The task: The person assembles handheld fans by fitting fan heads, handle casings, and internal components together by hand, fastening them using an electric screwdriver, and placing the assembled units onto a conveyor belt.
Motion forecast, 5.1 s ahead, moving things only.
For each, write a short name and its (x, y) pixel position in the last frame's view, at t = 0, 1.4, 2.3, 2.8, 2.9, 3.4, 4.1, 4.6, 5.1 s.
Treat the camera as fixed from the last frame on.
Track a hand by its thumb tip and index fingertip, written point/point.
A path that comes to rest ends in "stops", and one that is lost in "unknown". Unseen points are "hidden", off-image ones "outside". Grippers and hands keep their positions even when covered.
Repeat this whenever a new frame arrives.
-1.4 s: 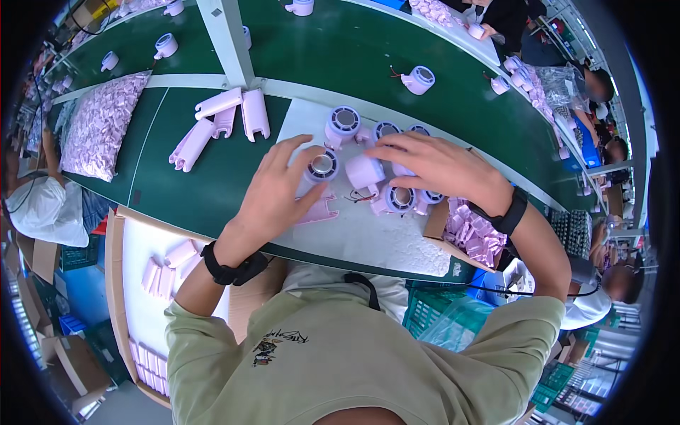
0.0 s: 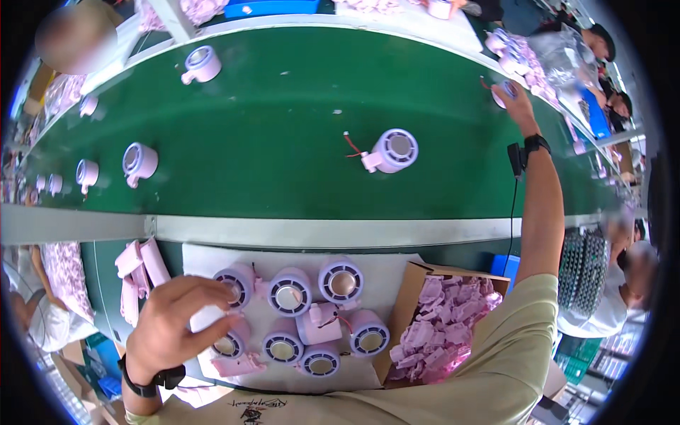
lilac fan head: (504, 93) (273, 280) (457, 393) (520, 412) (522, 417) outside outside (346, 377) (345, 380)
lilac fan head: (394, 151) (227, 269) hidden hidden hidden hidden hidden (202, 299) (202, 299)
lilac fan head: hidden hidden hidden hidden hidden hidden outside (343, 384) (353, 395)
black electric screwdriver: hidden hidden outside (561, 404) (556, 406) outside (535, 402) stops
left hand: (236, 322)/(224, 308) (222, 305)/(213, 273) outside/(533, 423) (537, 406)/(551, 384) (539, 410)/(554, 390) outside outside (241, 380)/(223, 370) (238, 381)/(216, 360)
right hand: (494, 88)/(510, 83) (297, 275)/(271, 210) (467, 402)/(521, 380) (508, 405)/(542, 400) (506, 407)/(538, 405) outside outside/(408, 420) (332, 377)/(364, 361) (350, 393)/(369, 380)

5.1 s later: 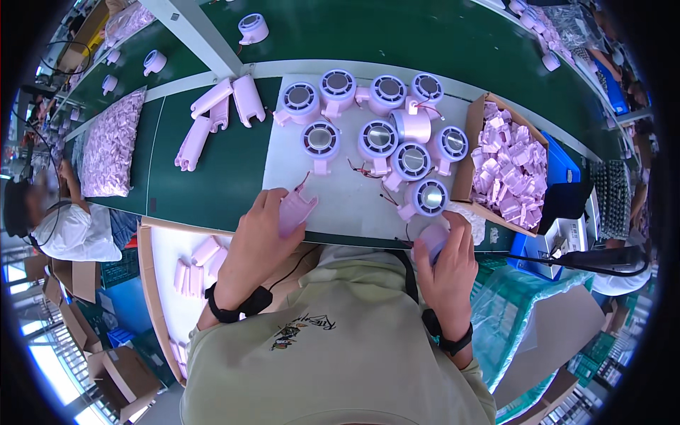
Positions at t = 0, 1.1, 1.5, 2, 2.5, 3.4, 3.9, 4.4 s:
lilac fan head: (432, 240) (424, 204) (419, 187) (406, 171) (432, 169) (427, 239) (368, 169) (409, 201)
pink handle casing: (295, 212) (396, 243) (398, 261) (409, 240) (424, 248) (443, 282) (412, 226) (418, 253)
black electric screwdriver: (597, 258) (597, 258) (597, 258) (597, 258) (597, 258) (597, 258) (597, 258) (609, 274)
small pink plastic clip: hidden hidden hidden hidden (442, 216) (458, 274) hidden hidden
left hand: (302, 225)/(285, 193) (417, 267)/(419, 254) (410, 263)/(435, 228) (408, 228)/(433, 201) (421, 233)/(444, 201) (449, 279)/(476, 241) (410, 193)/(416, 190) (435, 230)/(437, 229)
right hand: (429, 238)/(451, 213) (426, 240)/(438, 201) (410, 266)/(401, 254) (518, 182)/(511, 166) (443, 247)/(453, 236) (438, 285)/(420, 276) (493, 217)/(514, 188) (601, 249)/(609, 265)

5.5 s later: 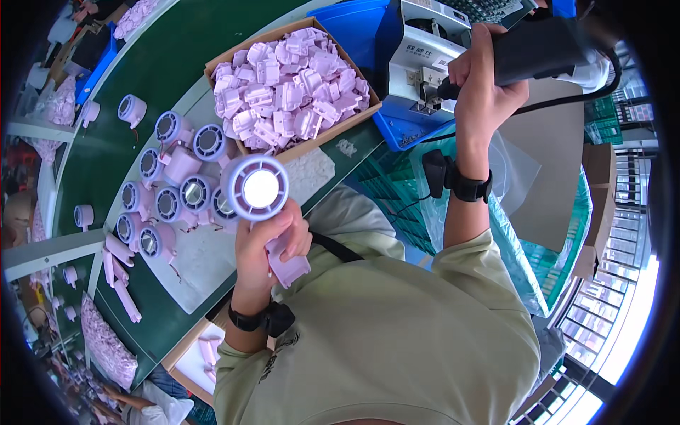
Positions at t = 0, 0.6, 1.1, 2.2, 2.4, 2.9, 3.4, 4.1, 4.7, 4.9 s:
lilac fan head: (256, 187) (247, 186) (245, 196) (96, 114) (98, 112) (103, 107) stops
lilac fan head: (132, 108) (132, 108) (132, 108) (132, 108) (132, 108) (120, 48) (211, 263) (242, 205) (244, 197) (249, 197)
pink handle casing: (286, 255) (296, 261) (292, 273) (117, 138) (112, 144) (96, 165) (65, 215) stops
pink handle casing: (127, 301) (127, 301) (127, 301) (127, 301) (127, 301) (127, 301) (127, 301) (129, 293) (160, 305) (165, 303)
black electric screwdriver: (521, 55) (428, 223) (381, 257) (522, 99) (525, 105) (490, 55) (275, 37) stops
left hand: (281, 212)/(293, 221) (309, 174)/(328, 187) (312, 185)/(327, 199) (114, 110)/(118, 117) (143, 75)/(120, 82) (181, 59)/(165, 34) (234, 267)/(204, 235) (140, 299)/(125, 299) (159, 307)/(152, 302) (159, 295)/(157, 287)
right hand: (477, 31)/(475, 26) (583, 196)/(544, 176) (521, 212)/(438, 207) (489, 88)/(479, 72) (481, 95)/(478, 82) (462, 77)/(474, 62) (274, 253)/(267, 172) (304, 170)/(293, 146) (304, 172)/(295, 142) (299, 180)/(295, 143)

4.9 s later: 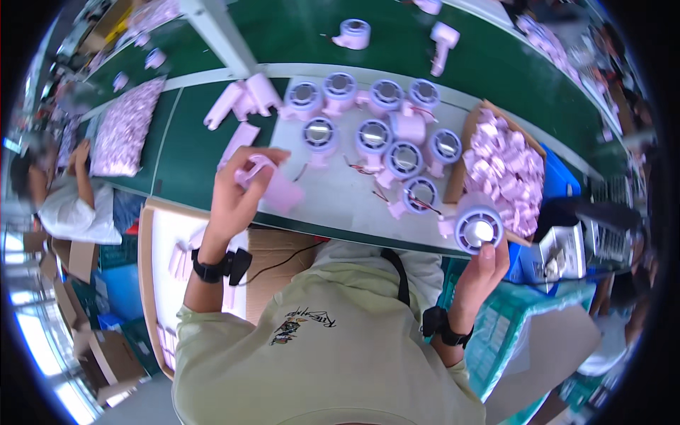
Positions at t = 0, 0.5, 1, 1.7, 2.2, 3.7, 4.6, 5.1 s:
lilac fan head: (478, 224) (454, 221) (413, 176) (405, 165) (423, 177) (419, 189) (449, 219) (449, 222)
pink handle casing: (271, 185) (403, 255) (382, 241) (401, 236) (405, 256) (395, 259) (417, 273) (417, 276)
black electric screwdriver: (588, 214) (588, 214) (588, 214) (588, 214) (588, 214) (610, 310) (604, 291) (602, 298)
small pink plastic clip: hidden hidden hidden (459, 205) (414, 222) hidden hidden hidden
left hand: (276, 175)/(277, 165) (425, 252)/(434, 261) (379, 217)/(428, 222) (403, 227)/(427, 200) (418, 232)/(441, 210) (418, 224)/(424, 235) (454, 253)/(446, 266) (455, 255)/(447, 268)
right hand: (494, 244)/(488, 213) (470, 231)/(469, 201) (488, 195)/(500, 184) (466, 222)/(476, 212) (420, 255)/(421, 241) (603, 283)/(609, 282) (590, 268)/(597, 268) (592, 271)/(601, 273)

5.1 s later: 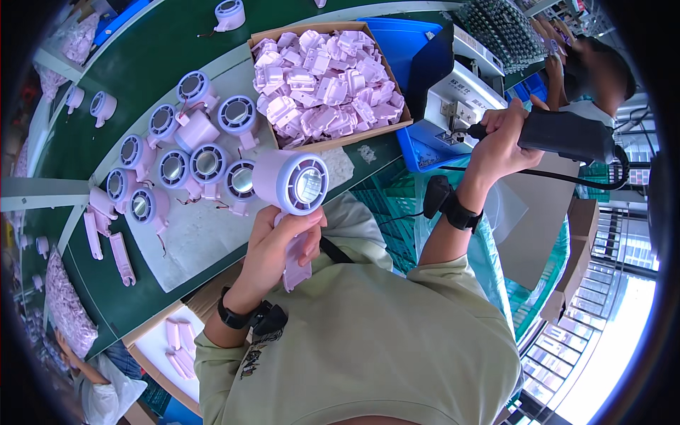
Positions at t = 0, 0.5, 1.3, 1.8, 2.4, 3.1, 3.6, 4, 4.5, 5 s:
lilac fan head: (291, 182) (315, 175) (301, 171) (307, 155) (312, 156) (237, 56) (188, 13) (165, 18) stops
lilac fan head: (228, 14) (228, 14) (228, 14) (228, 14) (228, 14) (228, 14) (228, 14) (228, 14) outside outside
pink handle casing: (296, 257) (314, 257) (314, 253) (333, 243) (341, 248) (231, 147) (199, 42) (177, 42) stops
black electric screwdriver: (547, 133) (564, 157) (555, 153) (455, 262) (445, 271) (553, 171) (532, 115) (463, 40) stops
left hand: (314, 211)/(322, 226) (335, 208)/(343, 224) (327, 198)/(340, 215) (333, 182)/(351, 197) (338, 180)/(355, 197) (257, 92)/(265, 101) (196, 34)/(180, 32) (106, 191)/(96, 178) (142, 274)/(121, 269) (124, 277)/(120, 273)
right hand: (513, 98)/(527, 92) (528, 110)/(540, 103) (525, 116)/(540, 101) (476, 195)/(519, 172) (464, 221)/(498, 214) (537, 157)/(543, 122) (503, 122)/(530, 117) outside outside outside

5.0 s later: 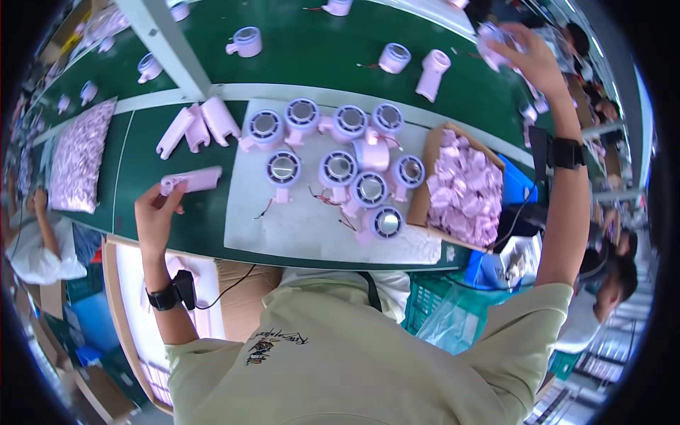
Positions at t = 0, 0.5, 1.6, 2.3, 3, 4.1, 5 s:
lilac fan head: (495, 45) (390, 142) (289, 176) (342, 177) (368, 199) (317, 205) (422, 255)
pink handle casing: (191, 181) (347, 256) (300, 256) (341, 262) (348, 284) (367, 285) (402, 304)
black electric screwdriver: (562, 239) (562, 239) (562, 239) (562, 239) (562, 239) (562, 239) (560, 303)
small pink plastic clip: hidden hidden hidden (371, 240) (355, 254) (356, 255) (415, 288)
left hand: (185, 195)/(180, 186) (339, 231)/(373, 234) (245, 220)/(323, 197) (338, 251)/(365, 219) (350, 275)/(375, 252) (354, 259)/(377, 239) (421, 277)/(428, 289)
right hand: (489, 47)/(500, 31) (374, 163)/(398, 111) (453, 176)/(459, 164) (393, 248)/(393, 233) (374, 277)/(373, 270) (535, 238)/(565, 251) (557, 276)/(562, 279)

